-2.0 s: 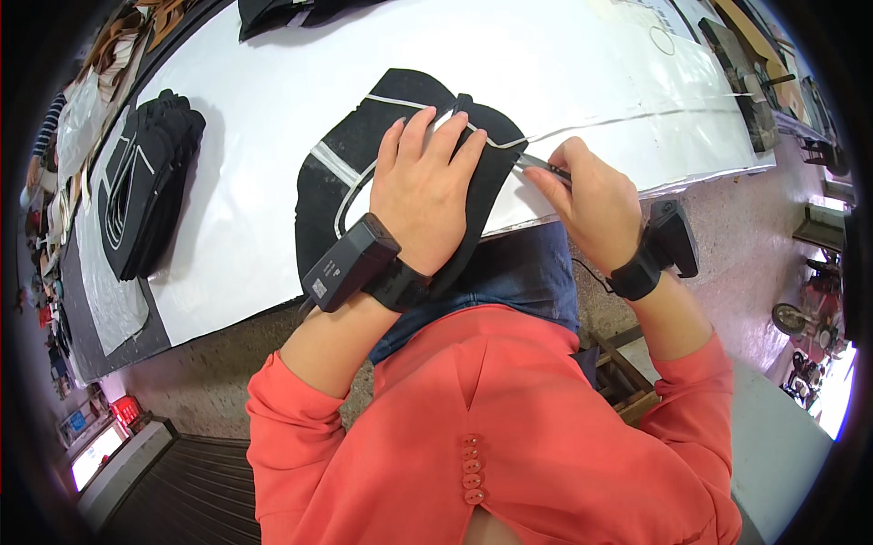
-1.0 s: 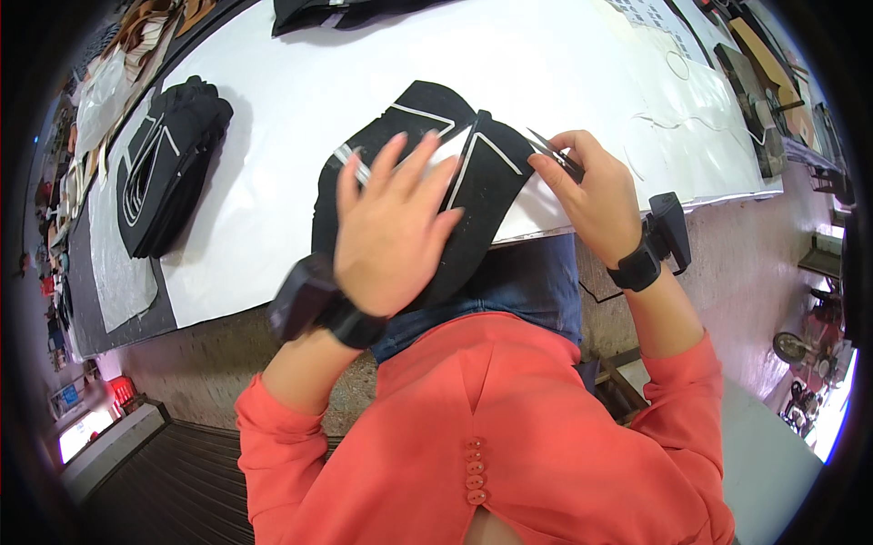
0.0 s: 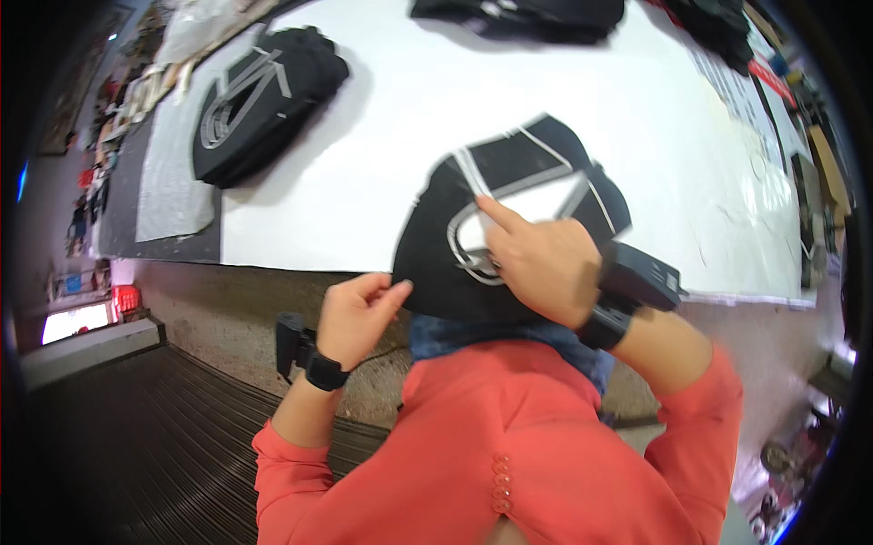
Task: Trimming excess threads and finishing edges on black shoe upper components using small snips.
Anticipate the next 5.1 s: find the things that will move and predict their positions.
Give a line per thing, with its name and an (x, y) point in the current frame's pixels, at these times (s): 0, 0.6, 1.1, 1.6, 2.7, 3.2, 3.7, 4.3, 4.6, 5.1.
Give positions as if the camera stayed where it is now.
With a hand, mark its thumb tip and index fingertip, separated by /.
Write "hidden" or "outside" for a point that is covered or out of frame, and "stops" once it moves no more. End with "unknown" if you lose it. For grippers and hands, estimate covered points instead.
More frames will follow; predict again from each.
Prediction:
small metal thread snips: (483, 259) (575, 233) (589, 229) (586, 240) (606, 247) (711, 205) (686, 184) (491, 136) (536, 167) (518, 189)
black U-shaped shoe upper: (471, 218) (255, 89) (261, 98) (251, 101) stops
black U-shaped shoe upper: hidden outside outside outside outside (586, 205) (575, 215) (563, 256) stops
thin white tape strip: (753, 226) (753, 226) (753, 226) (753, 226) (753, 226) (763, 220) (705, 197) (513, 160) (531, 204) (519, 223)
left hand: (403, 287)/(397, 295) (166, 106)/(170, 105) (184, 123)/(179, 117) (453, 14)/(446, 2) (518, 39)/(529, 31) (492, 284)/(517, 252) (477, 283)/(487, 234) (504, 291)/(517, 248) (499, 273)/(497, 223) (500, 273)/(493, 227)
right hand: (503, 253)/(513, 247) (567, 234)/(578, 234) (584, 237)/(593, 235) (579, 240)/(583, 224) (586, 245)/(591, 238) (703, 225)/(702, 206) (694, 199)/(695, 185) (502, 156)/(510, 144) (539, 189)/(544, 183) (531, 207)/(531, 201)

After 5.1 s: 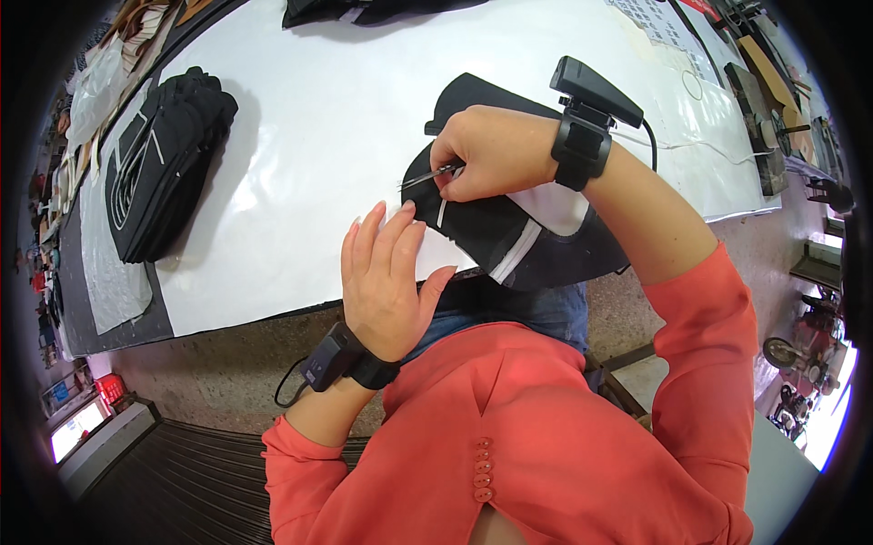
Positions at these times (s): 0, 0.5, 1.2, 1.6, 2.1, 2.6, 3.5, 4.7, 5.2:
small metal thread snips: (434, 173) (447, 144) (460, 154) (519, 228) (512, 241) (497, 254) (530, 220) (524, 200) (544, 197)
black U-shaped shoe upper: (507, 234) (507, 230) (511, 226) (526, 191) (530, 191) (535, 192) (499, 188) stops
thin white tape strip: (442, 213) (445, 198) (463, 181) (517, 187) (530, 188) (535, 197) (534, 230) (551, 221) (575, 219)
left hand: (440, 266)/(418, 222) (440, 262)/(439, 223) (436, 213)/(451, 195) (434, 214)/(451, 194) (433, 210)/(449, 194) (429, 205)/(461, 165) (473, 270)/(490, 232) (507, 275)/(521, 242) (509, 263)/(525, 239)
right hand: (453, 189)/(452, 181) (460, 171)/(461, 160) (471, 161)/(470, 137) (545, 226)/(519, 200) (528, 239)/(513, 216) (502, 287)/(507, 214) (529, 231)/(542, 225) (530, 212)/(538, 209) (548, 210)/(555, 205)

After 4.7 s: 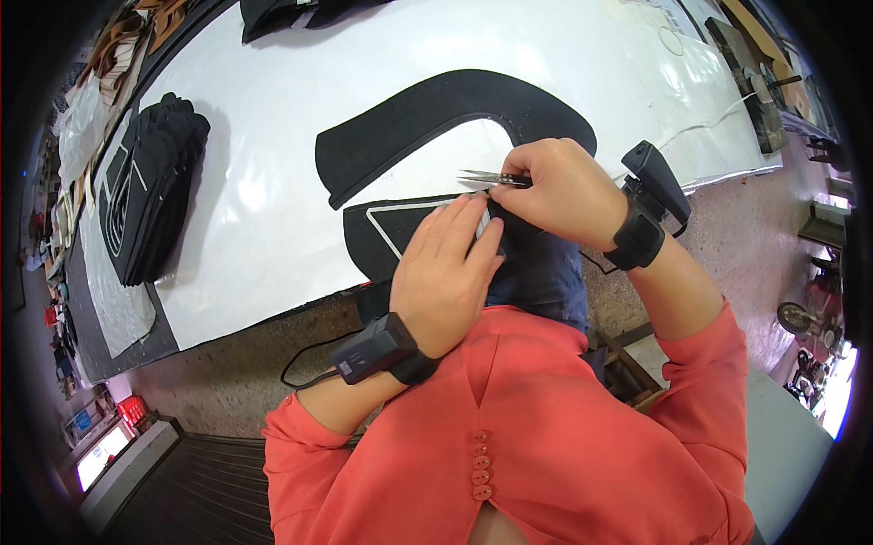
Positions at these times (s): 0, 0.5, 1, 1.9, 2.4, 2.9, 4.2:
small metal thread snips: (496, 178) (518, 172) (524, 164) (521, 145) (523, 137) (521, 177) (519, 169)
thin white tape strip: (484, 195) (501, 189) (513, 184) (521, 169) (524, 166) (513, 199) (509, 194)
left hand: (487, 257)/(496, 222) (488, 245)/(501, 219) (498, 239)/(514, 215) (509, 226)/(527, 203) (511, 223)/(534, 195) (485, 251)/(505, 233) (489, 247)/(507, 225)
right hand: (503, 189)/(514, 185) (522, 186)/(532, 180) (529, 175)/(534, 167) (532, 162)/(537, 153) (530, 150)/(531, 138) (529, 190)/(530, 178) (526, 186)/(531, 177)

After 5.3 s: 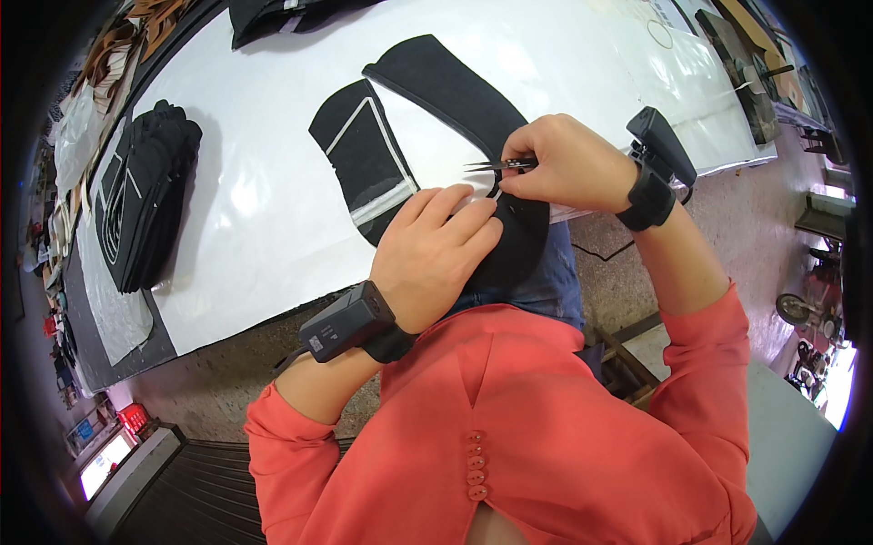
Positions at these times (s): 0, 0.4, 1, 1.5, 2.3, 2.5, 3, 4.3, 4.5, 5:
small metal thread snips: (503, 165) (492, 182) (497, 162) (497, 172) (494, 194) (499, 173) (494, 157) (500, 141) (496, 141) (512, 111)
black U-shaped shoe upper: (439, 166) (439, 167) (441, 168) (439, 171) (442, 182) (438, 181) (433, 178) (418, 185) stops
thin white tape strip: (496, 192) (488, 205) (495, 192) (491, 203) (489, 213) (489, 204) (491, 189) (490, 190) (490, 184) (496, 160)
left hand: (469, 244)/(487, 225) (457, 249)/(475, 230) (475, 245)/(491, 225) (469, 256)/(485, 239) (472, 264)/(485, 246) (470, 262)/(484, 244) (474, 251)/(488, 235) (470, 259)/(487, 238) (476, 245)/(493, 225) (472, 236)/(488, 218)
right hand: (510, 179)/(513, 164) (498, 194)/(508, 185) (506, 182)/(508, 169) (508, 189)/(512, 175) (503, 206)/(508, 198) (510, 189)/(515, 178) (507, 177)/(507, 160) (505, 162)/(515, 154) (503, 163)/(512, 152) (509, 136)/(519, 127)

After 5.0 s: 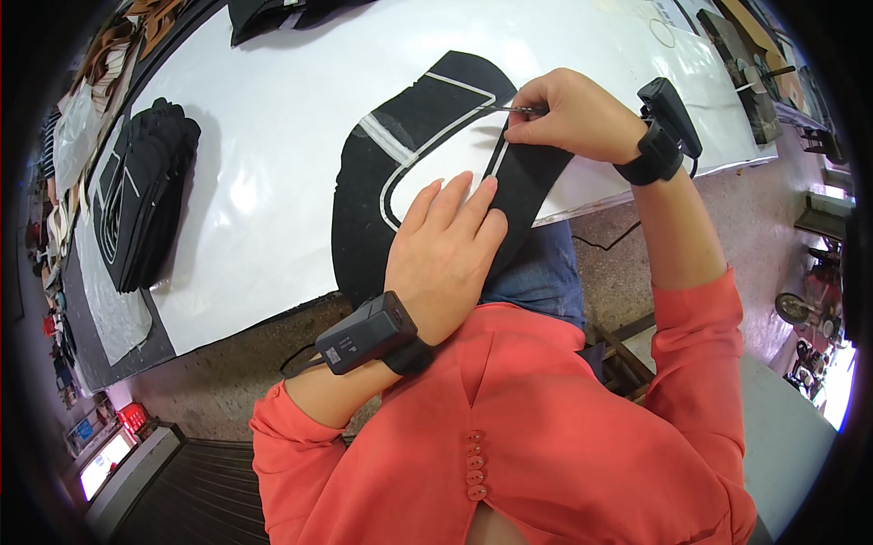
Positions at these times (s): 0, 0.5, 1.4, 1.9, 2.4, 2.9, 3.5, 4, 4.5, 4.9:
small metal thread snips: (516, 109) (510, 135) (516, 108) (577, 150) (558, 210) (569, 175) (579, 149) (476, 200) (485, 193) (500, 175)
black U-shaped shoe upper: (416, 177) (389, 187) (389, 177) (392, 171) (402, 167) (402, 160) (392, 171) (387, 200) (349, 206) (124, 183)
thin white tape strip: (499, 158) (496, 172) (506, 136) (535, 136) (528, 161) (548, 157) (681, 115) stops
left hand: (475, 234)/(491, 216) (480, 232)/(497, 212) (496, 188)/(515, 168) (495, 178)/(513, 161) (489, 182)/(530, 157) (482, 177)/(519, 145) (508, 231)/(534, 174) (305, 303)/(296, 334) (263, 257)/(262, 257) (64, 230)/(67, 225)
right hand: (512, 134)/(522, 125) (505, 159)/(515, 151) (519, 134)/(526, 125) (574, 153)/(566, 141) (567, 209)/(565, 183) (555, 181)/(584, 180) (566, 149)/(581, 151) (486, 210)/(486, 194) (481, 208)/(483, 190) (494, 184)/(497, 171)

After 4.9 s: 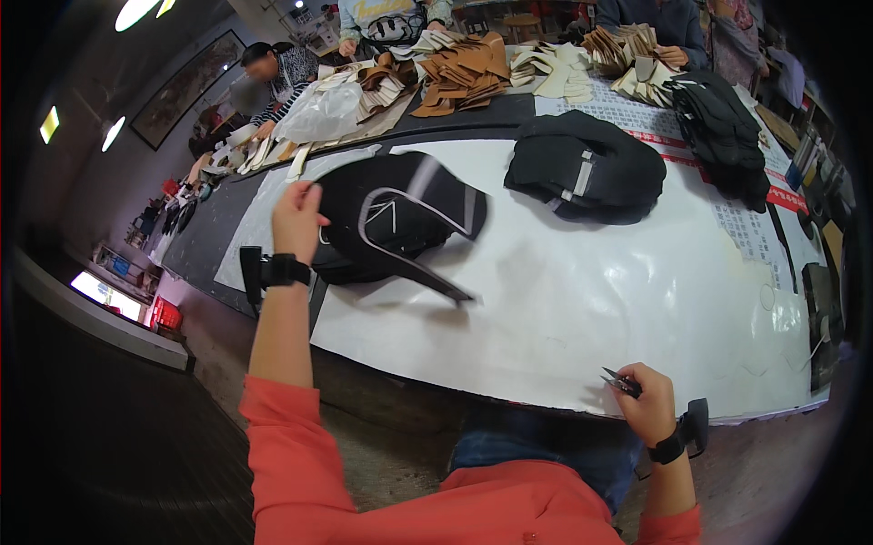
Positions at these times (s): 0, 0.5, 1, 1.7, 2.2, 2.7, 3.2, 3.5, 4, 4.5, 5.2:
small metal thread snips: (622, 381) (623, 382) (609, 380) (604, 374) (599, 371) (601, 371) (711, 358) (741, 352) (631, 349) (570, 365) (561, 372)
black U-shaped shoe upper: (587, 161) (587, 161) (587, 161) (589, 160) (591, 158) (590, 155) (580, 316) (586, 330) (586, 340) (594, 327) (592, 325)
thin white tape strip: (751, 368) (751, 368) (751, 368) (751, 368) (751, 368) (751, 368) (751, 368) (717, 363) (728, 365) (684, 371) (705, 368)
left hand: (316, 187)/(317, 185) (324, 224)/(310, 210) (388, 251)/(377, 186) (599, 200)/(598, 172) (602, 182)/(605, 165) (545, 128)/(545, 116) (564, 373)/(581, 364) (570, 391)/(579, 378) (553, 390)/(564, 377) (557, 380)/(563, 365) (547, 376)/(544, 372)
right hand: (615, 386)/(621, 378) (618, 387)/(621, 377) (607, 385)/(609, 374) (598, 382)/(603, 367) (601, 378)/(603, 363) (597, 380)/(603, 362) (702, 343)/(704, 358) (728, 351)/(736, 355) (641, 359)/(642, 354) (570, 380)/(573, 373) (558, 389)/(562, 378)

